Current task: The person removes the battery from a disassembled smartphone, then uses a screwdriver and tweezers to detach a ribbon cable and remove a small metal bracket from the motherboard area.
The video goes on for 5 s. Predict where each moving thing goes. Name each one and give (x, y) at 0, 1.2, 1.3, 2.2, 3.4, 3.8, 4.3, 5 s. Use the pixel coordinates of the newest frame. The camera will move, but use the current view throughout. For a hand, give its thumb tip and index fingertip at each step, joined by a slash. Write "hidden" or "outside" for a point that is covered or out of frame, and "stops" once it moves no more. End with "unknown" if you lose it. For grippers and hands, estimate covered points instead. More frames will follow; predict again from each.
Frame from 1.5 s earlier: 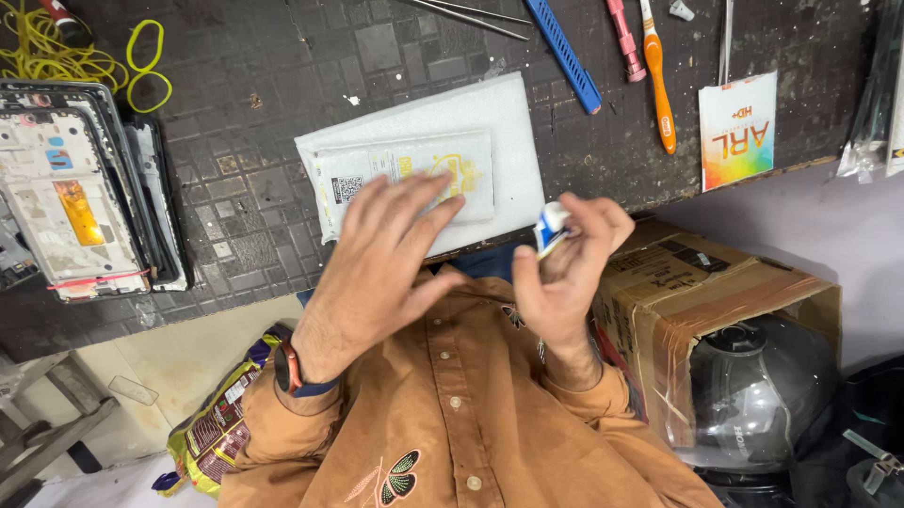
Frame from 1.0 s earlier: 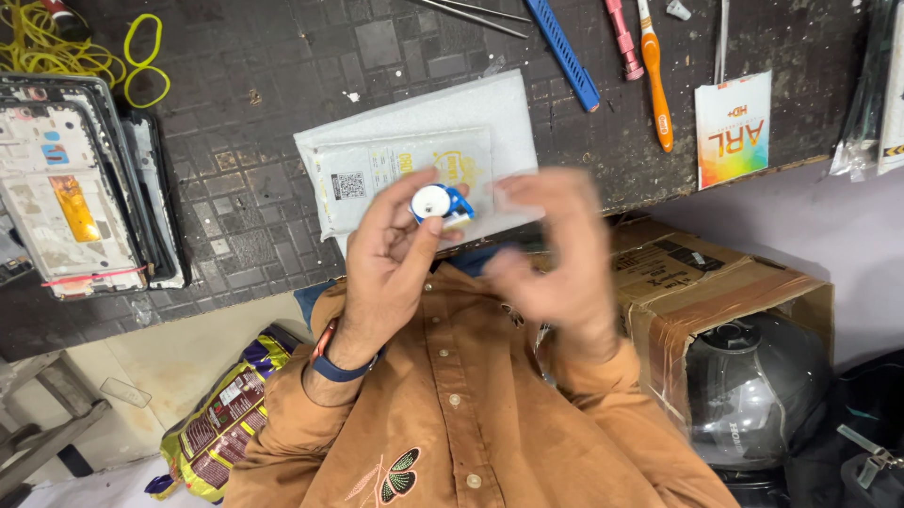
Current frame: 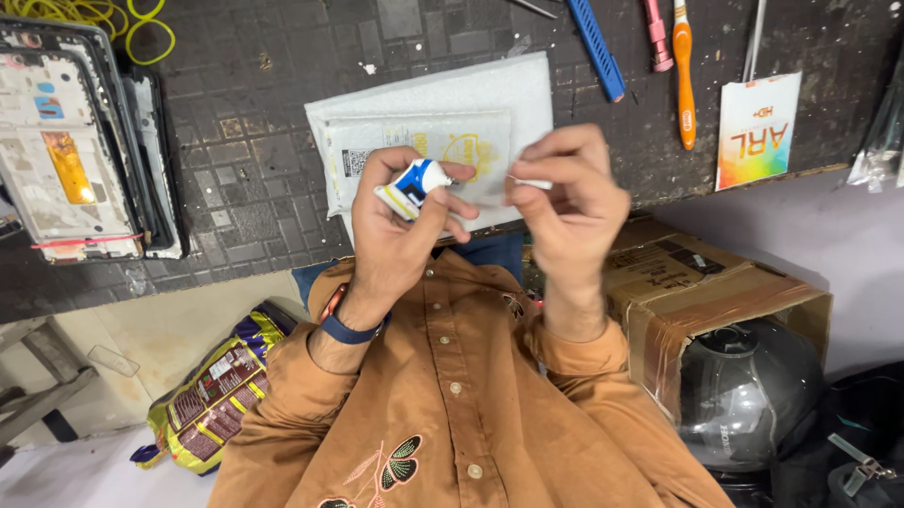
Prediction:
blue and white glue tube: (412, 188) (423, 175) (423, 173) (447, 192) hidden hidden hidden hidden
small white glue cap: (533, 183) (492, 157) (493, 156) (502, 183) hidden hidden hidden hidden
white packaging sleeve with yellow print: (421, 141) (421, 141) (421, 141) (421, 141) (421, 141) (469, 175) (480, 198) (461, 230)
left hand: (439, 187)/(423, 161) (452, 175)/(432, 158) (451, 174)/(432, 160) (466, 196)/(453, 183) (489, 243)/(469, 197) (482, 234)/(492, 141) (466, 244)/(498, 137) (451, 266)/(477, 167)
right hand: (512, 182)/(516, 166) (487, 157)/(497, 139) (488, 158)/(498, 140) (484, 172)/(490, 162) (712, 53)/(735, 30) (519, 194)/(540, 169) (531, 208)/(533, 198) (502, 232)/(499, 222)

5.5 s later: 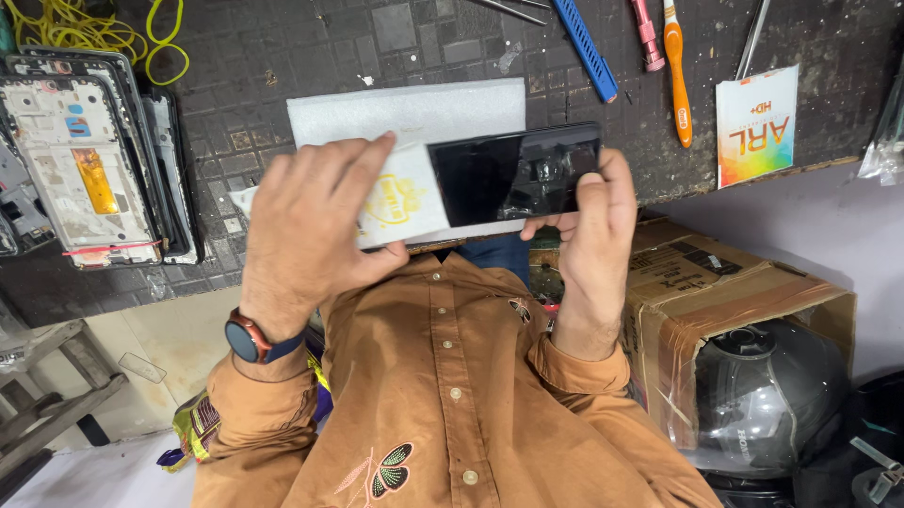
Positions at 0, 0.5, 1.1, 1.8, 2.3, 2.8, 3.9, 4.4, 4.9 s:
white packaging sleeve with yellow print: (388, 198) (401, 195) (373, 283) (364, 273) (338, 188) (386, 175) (513, 151) (526, 35) (486, 39)
opened black smartphone: (514, 175) (553, 150) (543, 141) (456, 177) (461, 168) (470, 169) (442, 176) stops
left hand: (396, 242)/(383, 136) (423, 231)/(393, 138) (429, 289)/(335, 229) (388, 256)/(316, 217) (364, 217)/(296, 146) (400, 205)/(365, 135) (433, 240)/(331, 130) (339, 145)/(286, 112) (325, 147)/(284, 107)
right hand: (591, 172)/(570, 164) (640, 162)/(626, 141) (624, 176)/(622, 158) (526, 165)/(533, 147) (560, 163)/(558, 126) (544, 184)/(545, 150) (594, 163)/(597, 91) (587, 15)/outside (575, 6)/(592, 34)

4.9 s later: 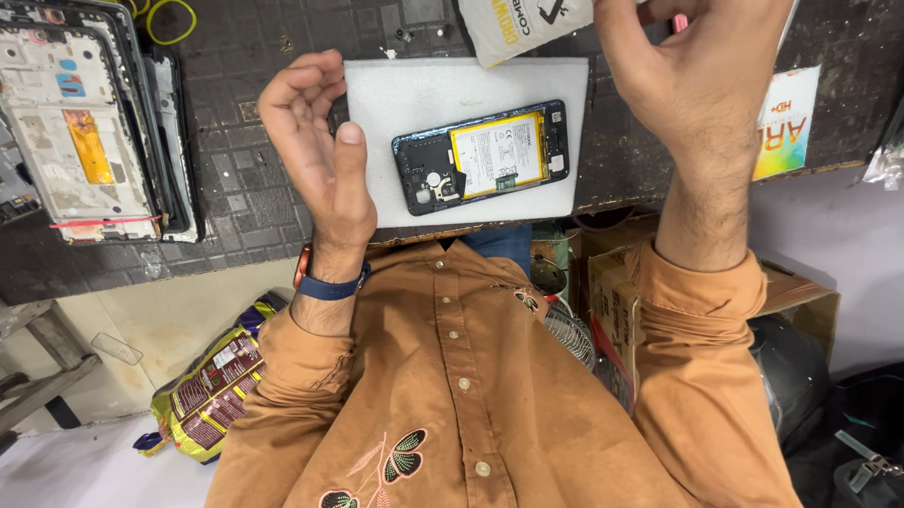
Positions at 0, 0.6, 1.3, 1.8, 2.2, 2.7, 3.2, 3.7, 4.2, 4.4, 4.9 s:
white packaging sleeve with yellow print: (530, 23) (551, 28) (558, 28) hidden hidden hidden hidden hidden hidden hidden hidden
yellow-edged phone battery: (499, 155) (499, 155) (499, 155) (499, 155) (499, 155) (485, 165) (500, 165) (562, 127) (596, 107) (617, 95) (535, 57)
left hand: (356, 125)/(315, 79) (355, 118)/(320, 80) (352, 122)/(324, 87) (359, 117)/(341, 88) (364, 117)/(354, 95) (372, 117)/(363, 103) (373, 117)/(364, 103) (374, 116)/(367, 104) (377, 117)/(370, 105) (378, 117)/(371, 104) (373, 111)/(369, 103)
right hand: outside/(646, 24) (643, 5)/(664, 27) outside/(704, 11) unknown

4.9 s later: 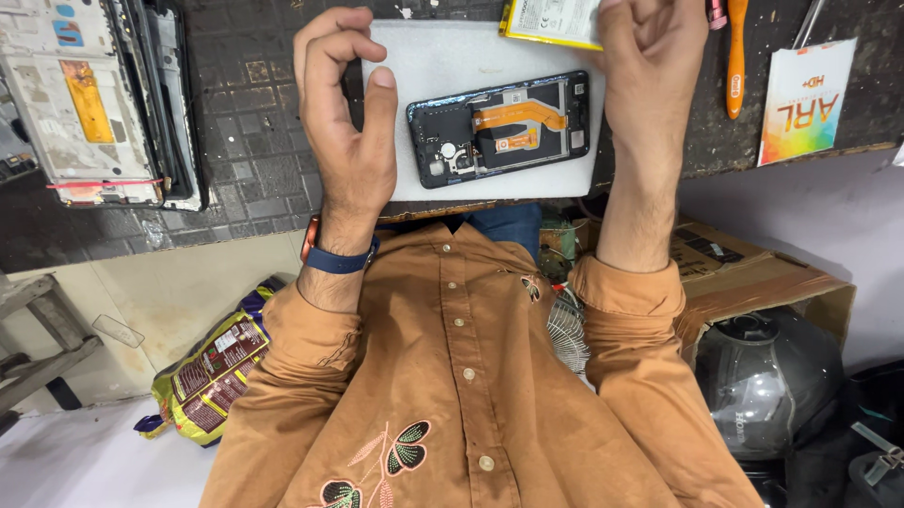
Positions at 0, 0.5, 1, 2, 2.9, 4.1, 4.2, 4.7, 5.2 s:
opened black smartphone: (497, 130) (497, 130) (497, 130) (486, 167) (506, 164) (493, 168) (493, 171) (487, 176) (481, 166)
yellow-edged phone battery: (557, 20) (543, 17) (555, 23) (541, 77) stops
left hand: (383, 72)/(378, 64) (383, 75)/(380, 68) (391, 81)/(388, 74) (404, 93)/(402, 82) (452, 121)/(430, 100) (455, 121)/(444, 114) (451, 119)/(446, 114) (419, 175)/(448, 94) (341, 199)/(442, 99)
right hand: outside outside (607, 9)/outside (516, 129)/(474, 123) (518, 118)/(509, 118) (521, 133)/(531, 126) (523, 136)/(533, 128) (509, 152)/(515, 120) (498, 158)/(484, 150)

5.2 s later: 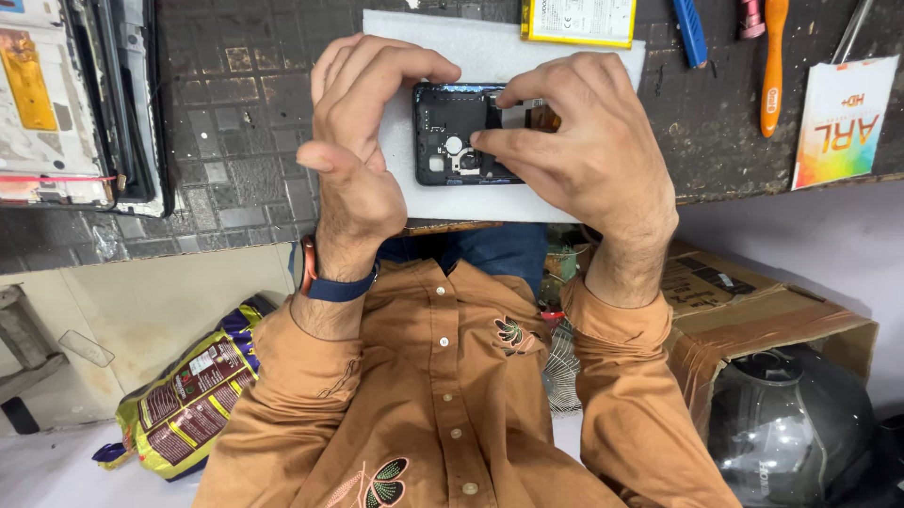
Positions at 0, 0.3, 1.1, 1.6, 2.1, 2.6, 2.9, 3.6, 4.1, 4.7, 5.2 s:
opened black smartphone: (494, 133) (499, 132) (518, 136) (535, 128) (528, 124) (521, 123) (519, 124) (523, 118) (519, 119) (519, 125) (517, 130)
left hand: (307, 176)/(443, 76) (330, 166)/(456, 71) (500, 192)/(483, 84) (511, 191)/(482, 82) (512, 174)/(466, 48) (506, 173)/(456, 35) (503, 174)/(444, 9) (501, 173)/(445, 18) (500, 177)/(443, 21) (503, 183)/(426, 18) (500, 182)/(446, 31)
right hand: (506, 154)/(491, 142) (514, 125)/(512, 120) (616, 115)/(612, 93) (722, 104)/(674, 85) (535, 185)/(582, 62) (532, 179)/(573, 71) (526, 184)/(573, 76) (536, 179)/(490, 152) (519, 184)/(491, 140) (526, 188)/(502, 149) (521, 189)/(507, 144)

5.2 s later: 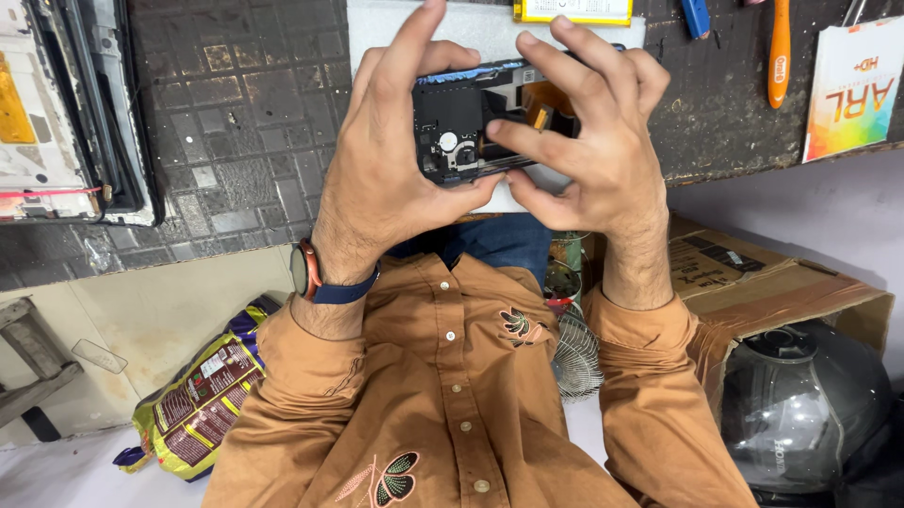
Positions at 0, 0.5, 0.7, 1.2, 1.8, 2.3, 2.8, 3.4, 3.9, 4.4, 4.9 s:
opened black smartphone: (508, 117) (518, 133) (509, 154) (502, 127) (509, 134) (478, 133) (437, 87) (452, 85) (453, 89) (453, 99) (457, 89)
left hand: (494, 173)/(426, 16) (497, 177)/(480, 158) (501, 172)/(466, 218) (509, 168)/(441, 103) (509, 216)/(431, 86) (469, 252)/(353, 19) (315, 134)/(386, 60) (337, 141)/(416, 76) (343, 154)/(422, 87) (358, 185)/(385, 50) (356, 177)/(384, 46)
right hand: (517, 177)/(500, 132) (503, 169)/(572, 72) (502, 168)/(577, 103) (502, 166)/(570, 64) (502, 177)/(574, 47) (488, 181)/(523, 44) (463, 164)/(495, 30) (452, 153)/(527, 77) (456, 166)/(487, 163) (451, 164)/(472, 163) (463, 177)/(489, 177)

